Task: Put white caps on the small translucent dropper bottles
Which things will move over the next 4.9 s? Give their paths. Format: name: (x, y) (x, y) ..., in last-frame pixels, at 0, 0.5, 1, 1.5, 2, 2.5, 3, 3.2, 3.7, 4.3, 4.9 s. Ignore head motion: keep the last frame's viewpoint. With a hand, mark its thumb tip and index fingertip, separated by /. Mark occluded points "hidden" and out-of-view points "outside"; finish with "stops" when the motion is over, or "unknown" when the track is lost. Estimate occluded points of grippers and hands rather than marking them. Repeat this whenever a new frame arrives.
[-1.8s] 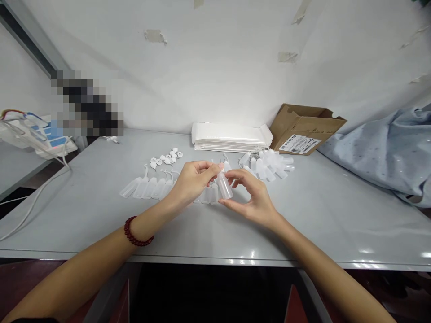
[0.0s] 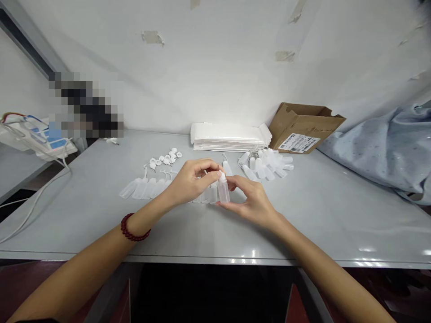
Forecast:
translucent dropper bottle: (223, 189) (221, 191) (229, 187) (229, 189) stops
small white cap: (222, 176) (218, 181) (224, 182) (224, 185) (225, 183) (227, 188) (228, 186) (227, 187) (226, 186) (229, 184) (228, 188)
left hand: (220, 172)/(223, 180) (224, 176)/(220, 184) (228, 178)/(224, 185) (226, 185)/(231, 188) (229, 186)/(230, 181) (227, 188)/(232, 189) (229, 179)/(220, 189) (228, 184)/(227, 191) (228, 185)/(217, 197) (229, 182)/(227, 187) (231, 188)/(227, 195)
right hand: (217, 204)/(217, 182) (221, 201)/(214, 183) (232, 190)/(219, 188) (225, 194)/(227, 196) (225, 192)/(232, 198) (223, 194)/(229, 201) (224, 193)/(231, 200) (223, 194)/(231, 202) (227, 195)/(233, 197) (226, 191)/(234, 197) (228, 195)/(233, 199)

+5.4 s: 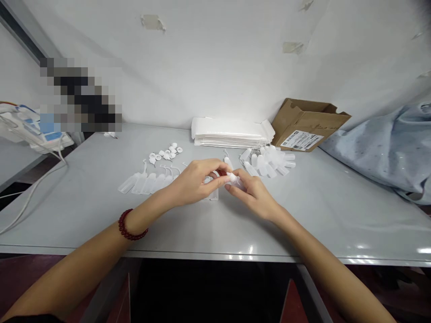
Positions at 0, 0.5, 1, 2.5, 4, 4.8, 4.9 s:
translucent dropper bottle: (236, 181) (271, 149) hidden hidden hidden hidden hidden
small white cap: (230, 178) (263, 150) hidden hidden hidden hidden hidden
translucent dropper bottle: (214, 194) (214, 194) (211, 190) (222, 182) (225, 176) (220, 179) (220, 180)
left hand: (229, 178)/(234, 176) (207, 149)/(209, 144) (173, 131)/(177, 130) (192, 157)/(187, 159) (219, 167)/(216, 170) (224, 161)/(222, 166) (225, 162)/(222, 166)
right hand: (227, 185)/(227, 183) (270, 155)/(276, 142) (211, 197)/(211, 181) (219, 191)/(220, 168) (219, 186)/(223, 162) (219, 191)/(218, 161) (219, 189)/(218, 162)

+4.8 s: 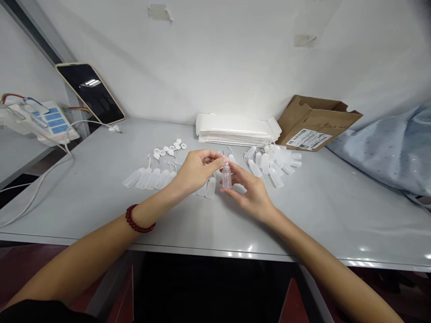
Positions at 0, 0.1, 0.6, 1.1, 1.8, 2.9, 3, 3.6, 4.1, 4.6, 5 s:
translucent dropper bottle: (226, 177) (226, 177) (225, 177) (226, 172) (230, 176) (236, 184) (234, 184) (232, 184) stops
small white cap: (225, 161) (225, 162) (223, 163) (223, 161) (224, 166) (229, 172) (227, 172) (225, 176) stops
left hand: (230, 159)/(226, 163) (230, 160)/(226, 163) (228, 161)/(225, 166) (227, 160)/(226, 166) (226, 165)/(226, 166) (229, 173)/(230, 169) (228, 173)/(231, 169) (228, 178)/(229, 176) (229, 174)/(221, 181) (229, 175)/(226, 177) (227, 178)/(224, 183)
right hand: (223, 189)/(223, 158) (224, 187)/(223, 160) (224, 188)/(224, 161) (226, 187)/(223, 189) (228, 181)/(236, 176) (234, 178)/(228, 190) (232, 179)/(227, 189) (229, 182)/(226, 192) stops

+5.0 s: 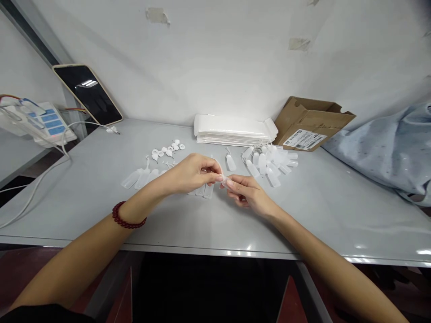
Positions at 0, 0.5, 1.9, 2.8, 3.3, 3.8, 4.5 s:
translucent dropper bottle: (228, 183) (230, 179) (240, 178) hidden hidden hidden hidden
small white cap: (223, 179) (225, 174) (229, 172) hidden hidden hidden hidden
translucent dropper bottle: (208, 191) (208, 191) (208, 191) (208, 191) (208, 191) (210, 186) (221, 174)
small white cap: hidden hidden hidden hidden (174, 153) (183, 148) (219, 159)
left hand: (225, 177)/(221, 183) (229, 172)/(217, 184) (233, 173)/(229, 183) (164, 153)/(168, 151) (170, 157)/(175, 154) (186, 152)/(183, 153) (223, 155)/(222, 163)
right hand: (225, 179)/(225, 191) (229, 178)/(229, 190) (237, 171)/(234, 187) (235, 170)/(236, 161) (203, 199)/(210, 178) (206, 197)/(211, 176) (218, 188)/(220, 158)

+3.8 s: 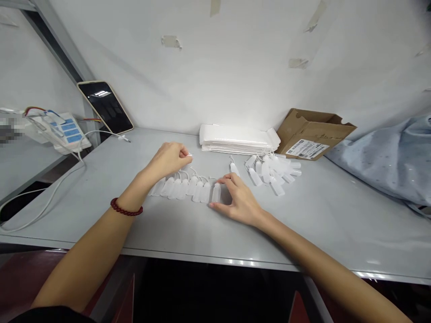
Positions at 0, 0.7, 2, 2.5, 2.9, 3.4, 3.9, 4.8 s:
translucent dropper bottle: (216, 194) (228, 183) (232, 184) (234, 184) (232, 185) (232, 186) (236, 186) (237, 186)
small white cap: (190, 156) (224, 168) (230, 169) (228, 172) (224, 176) (224, 179) (224, 177) (226, 176)
left hand: (192, 160)/(190, 161) (228, 164)/(228, 172) (233, 167)/(235, 171) (228, 168)/(231, 176) (232, 172)/(222, 180) (232, 175)/(222, 182) (228, 180)/(229, 176) (230, 175)/(222, 185)
right hand: (211, 204)/(216, 183) (223, 196)/(225, 167) (226, 193)/(222, 194) (233, 197)/(224, 194) (229, 195)/(227, 197) (231, 188)/(225, 196) (234, 186)/(226, 195) (236, 185)/(232, 198)

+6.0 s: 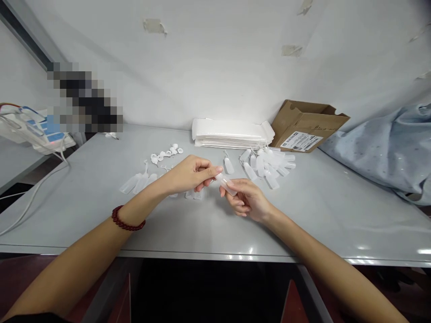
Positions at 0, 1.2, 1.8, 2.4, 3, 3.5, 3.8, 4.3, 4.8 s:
translucent dropper bottle: (227, 184) (225, 182) (225, 181) (223, 181) (222, 181) (224, 181) (229, 170) (280, 147) hidden
small white cap: (219, 176) (218, 175) (218, 176) (216, 176) (217, 176) (218, 175) (225, 163) (279, 139) hidden
left hand: (224, 172)/(209, 184) (224, 174)/(219, 181) (223, 174)/(217, 183) (225, 170)/(208, 182) (224, 173)/(217, 176) (225, 173)/(214, 183) (224, 163)/(219, 170) (212, 155)/(210, 157) (188, 141)/(188, 146)
right hand: (226, 182)/(225, 197) (223, 183)/(223, 194) (221, 185)/(225, 196) (219, 187)/(226, 197) (219, 184)/(232, 197) (224, 182)/(235, 197) (228, 174)/(235, 187) (276, 152)/(277, 159) (269, 154)/(268, 155)

